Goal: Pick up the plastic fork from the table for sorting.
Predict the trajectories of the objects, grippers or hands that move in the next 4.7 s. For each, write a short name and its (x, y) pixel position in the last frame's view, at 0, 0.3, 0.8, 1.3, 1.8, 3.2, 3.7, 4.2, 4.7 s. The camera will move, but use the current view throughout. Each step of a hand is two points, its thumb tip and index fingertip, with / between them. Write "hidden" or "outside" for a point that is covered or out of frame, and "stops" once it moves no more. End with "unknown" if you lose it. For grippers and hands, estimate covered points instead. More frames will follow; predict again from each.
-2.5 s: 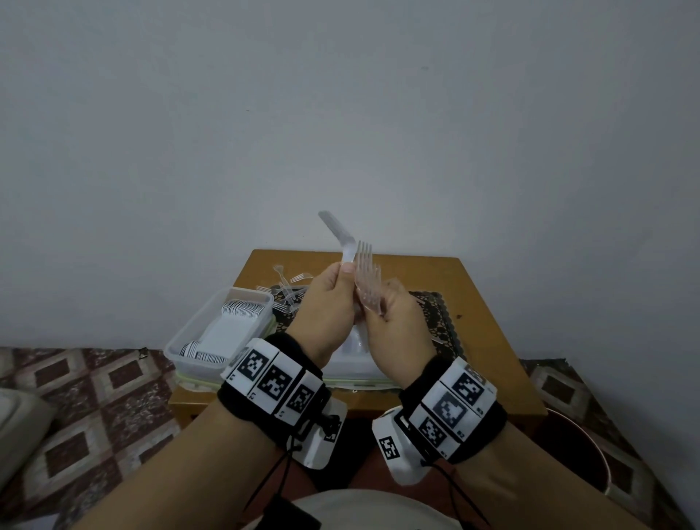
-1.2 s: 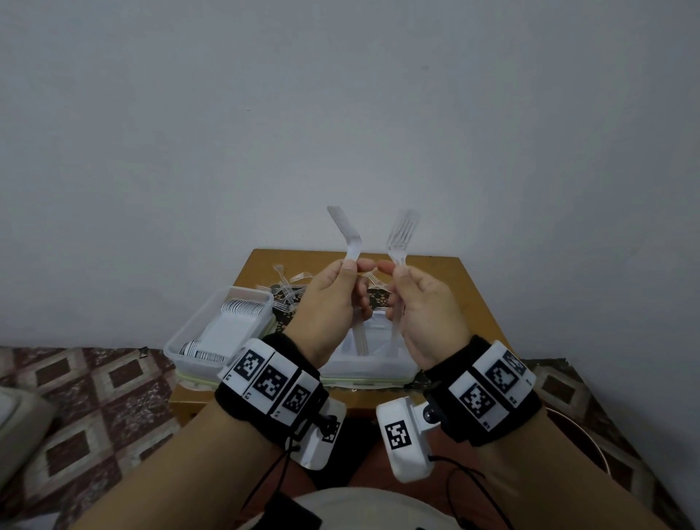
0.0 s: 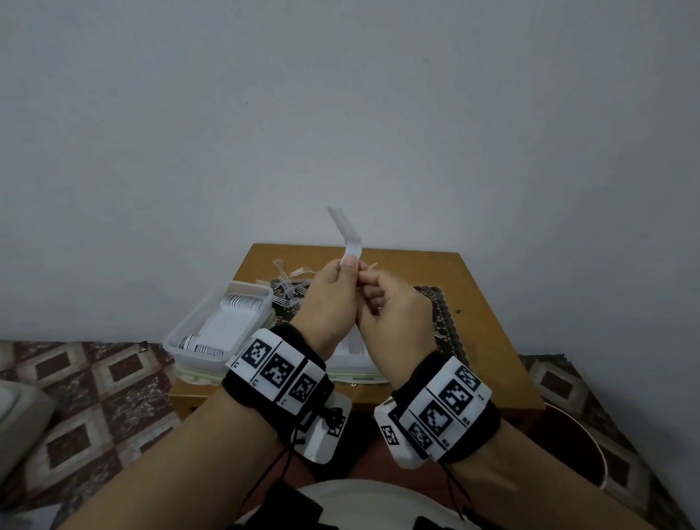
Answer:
stack of clear plastic forks: (351, 254) (344, 252) (375, 283) (376, 311) (378, 331) (373, 338) stops
left hand: (349, 254)/(366, 273) (343, 251)/(363, 269) (362, 287)/(365, 293) (364, 317)/(354, 322) (359, 333)/(361, 327) (362, 351)/(339, 300) stops
right hand: (354, 288)/(351, 275) (348, 287)/(353, 285) (379, 253)/(384, 243) (393, 317)/(380, 303) (396, 331)/(385, 319) (395, 316)/(396, 301) (369, 307)/(372, 307) (374, 296)/(379, 293) (354, 306)/(363, 309)

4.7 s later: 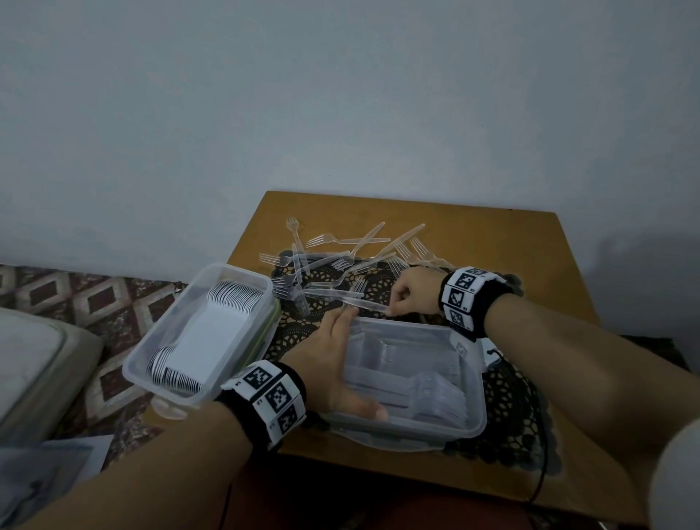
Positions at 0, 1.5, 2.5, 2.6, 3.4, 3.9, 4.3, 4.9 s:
bunch of clear plastic forks: hidden (463, 320) (484, 300) (486, 263) (477, 263) (491, 264) (506, 236) (538, 327)
small bunch of clear plastic forks: hidden (346, 282) (366, 266) (368, 270) (385, 221) (373, 240) (397, 185) (371, 210)
left hand: (384, 416)/(361, 307) (342, 312)/(336, 306) (355, 286)/(346, 277) (353, 287)/(346, 281) (390, 233)/(363, 244) (368, 259)/(349, 262) (399, 200)/(381, 215) (404, 208)/(400, 244)
right hand: (384, 309)/(397, 312) (507, 316)/(493, 311) (469, 284)/(475, 289) (475, 270)/(476, 273) (476, 277)/(487, 286) (477, 281)/(488, 276) (487, 232)/(470, 239) (442, 341)/(445, 315)

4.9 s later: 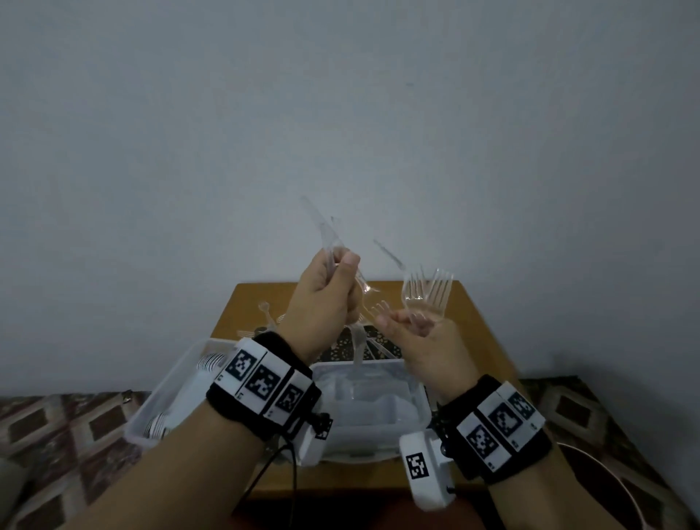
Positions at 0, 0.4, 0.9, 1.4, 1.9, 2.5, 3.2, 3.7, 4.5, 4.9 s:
bunch of clear plastic forks: (422, 306) (433, 302) (449, 318) (426, 313) (454, 326) (441, 330) (423, 317) (410, 313) (381, 324) (373, 339)
small bunch of clear plastic forks: (337, 257) (313, 281) (334, 319) (369, 354) (322, 354) (364, 356) (363, 343) (357, 349) (341, 329) (338, 335)
left hand: (351, 255)/(352, 271) (316, 294)/(332, 311) (331, 335)/(349, 341) (377, 364)/(389, 378) (332, 328)/(351, 320) (364, 354)/(373, 364) (363, 349)/(373, 362) (354, 357)/(345, 382) (344, 336)/(368, 343) (350, 351)/(373, 344)
right hand: (380, 321)/(381, 315) (419, 320)/(416, 316) (423, 337)/(411, 335) (399, 309)/(378, 318) (434, 310)/(410, 331) (421, 317)/(403, 337) (405, 309)/(386, 325) (391, 315)/(379, 322) (363, 326)/(362, 323) (362, 343)/(346, 337)

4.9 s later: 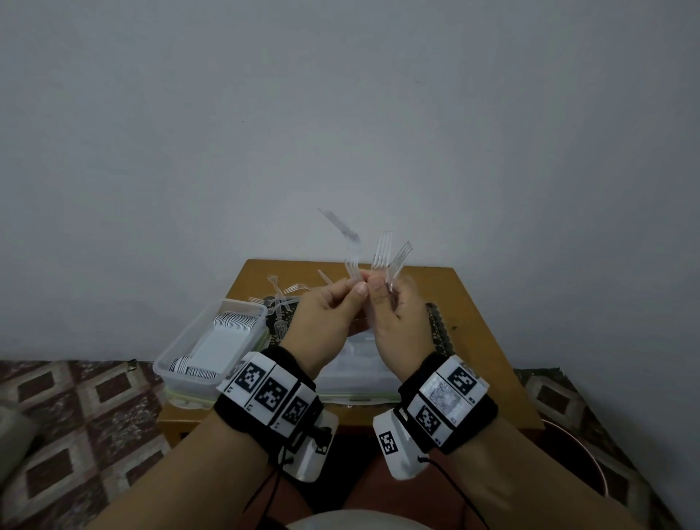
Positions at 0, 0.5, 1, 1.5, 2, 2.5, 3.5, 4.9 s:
bunch of clear plastic forks: (383, 271) (400, 271) (385, 295) (377, 293) (358, 289) (365, 295) (380, 321) (370, 374)
left hand: (362, 287)/(381, 282) (361, 294)/(376, 292) (378, 305)/(395, 309) (380, 308)/(391, 317) (363, 300)/(374, 306) (369, 307)/(378, 312) (366, 322)/(353, 331) (332, 300)/(330, 298)
right hand: (374, 275)/(360, 272) (389, 277)/(391, 280) (388, 272)/(385, 272) (382, 281)/(377, 281) (391, 287)/(388, 273) (375, 303)/(367, 292) (386, 313)/(384, 305) (412, 308)/(406, 307)

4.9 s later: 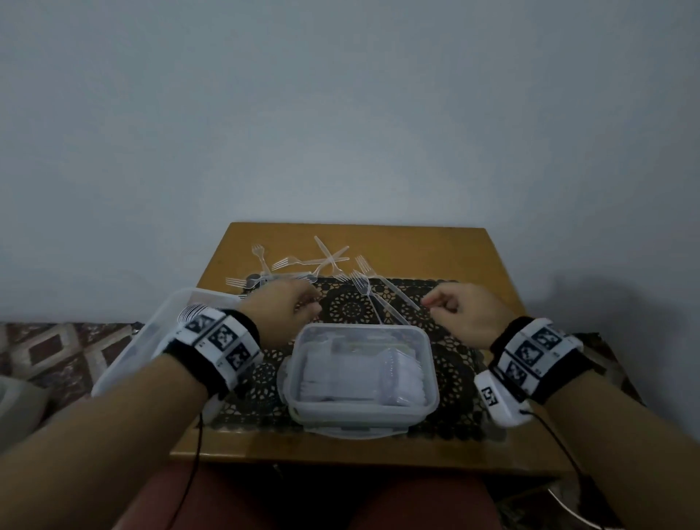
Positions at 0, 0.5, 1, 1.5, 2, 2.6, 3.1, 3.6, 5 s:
bunch of clear plastic forks: (388, 284) (386, 282) (382, 278) (394, 251) (385, 266) (348, 248) (336, 249) (377, 238) (419, 249)
small bunch of clear plastic forks: (310, 261) (310, 261) (317, 262) (275, 244) (271, 244) (253, 249) (250, 219) (290, 256) (325, 214)
left hand: (318, 300)/(318, 292) (266, 245)/(264, 236) (286, 268)/(282, 263) (252, 243)/(248, 247) (262, 257)/(268, 246) (240, 253)/(238, 249) (242, 234)/(231, 242) (284, 277)/(277, 272) (318, 217)/(316, 225)
right hand: (428, 307)/(419, 305) (391, 287)/(394, 279) (386, 291)/(391, 287) (394, 267)/(397, 262) (389, 284)/(398, 284) (345, 258)/(351, 263) (332, 260)/(347, 267) (369, 251)/(382, 257) (396, 261)/(408, 291)

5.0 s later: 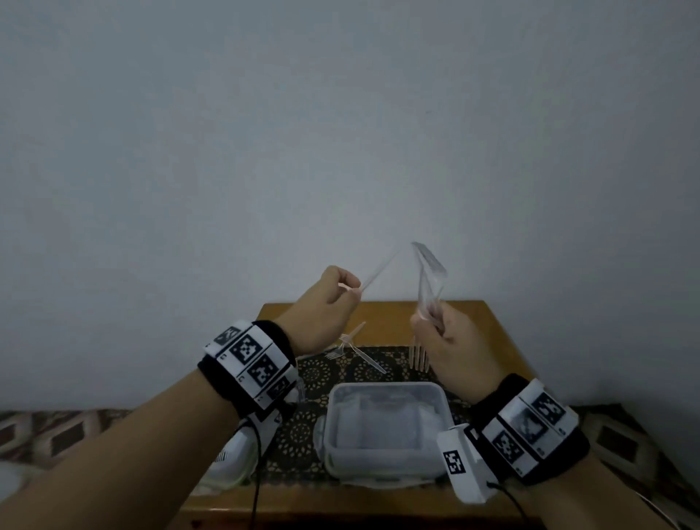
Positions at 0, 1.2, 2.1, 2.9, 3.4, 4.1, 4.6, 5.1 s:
bunch of clear plastic forks: (428, 306) (370, 370) (368, 403) (423, 367) (417, 377) (413, 361) (372, 368) (363, 372)
small bunch of clear plastic forks: (363, 285) (323, 339) (332, 365) (343, 371) (364, 367) (342, 365) (333, 358) (322, 360)
left hand: (358, 288)/(356, 293) (339, 340)/(345, 361) (328, 370)/(335, 377) (349, 376)/(358, 389) (372, 390)/(379, 378) (346, 371)/(343, 395) (338, 360)/(346, 376) (328, 360)/(340, 376)
right hand: (413, 314)/(423, 336) (351, 377)/(358, 414) (342, 422)/(342, 457) (385, 354)/(379, 367) (376, 372)/(364, 373) (395, 363)/(399, 371) (359, 379)/(354, 386) (351, 387)/(334, 391)

